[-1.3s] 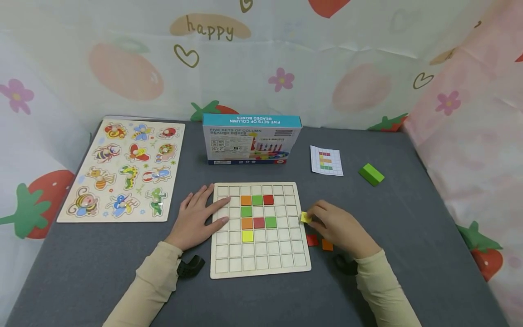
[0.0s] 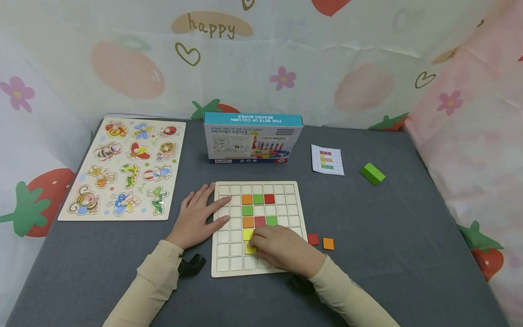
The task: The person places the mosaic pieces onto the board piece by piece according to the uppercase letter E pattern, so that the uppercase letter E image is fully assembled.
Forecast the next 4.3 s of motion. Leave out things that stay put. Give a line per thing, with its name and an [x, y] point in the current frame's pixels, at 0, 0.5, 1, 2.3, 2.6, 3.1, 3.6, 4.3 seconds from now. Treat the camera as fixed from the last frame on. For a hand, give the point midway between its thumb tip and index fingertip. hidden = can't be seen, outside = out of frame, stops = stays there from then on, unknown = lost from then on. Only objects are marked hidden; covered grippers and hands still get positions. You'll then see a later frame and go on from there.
orange square mosaic tile: [328, 243] [328, 243] [328, 243] [325, 232] [303, 232] [268, 247] [262, 248] [262, 248]
right hand: [250, 246] [248, 246] [266, 240] [317, 231] [299, 231] [267, 245] [260, 246] [277, 237]

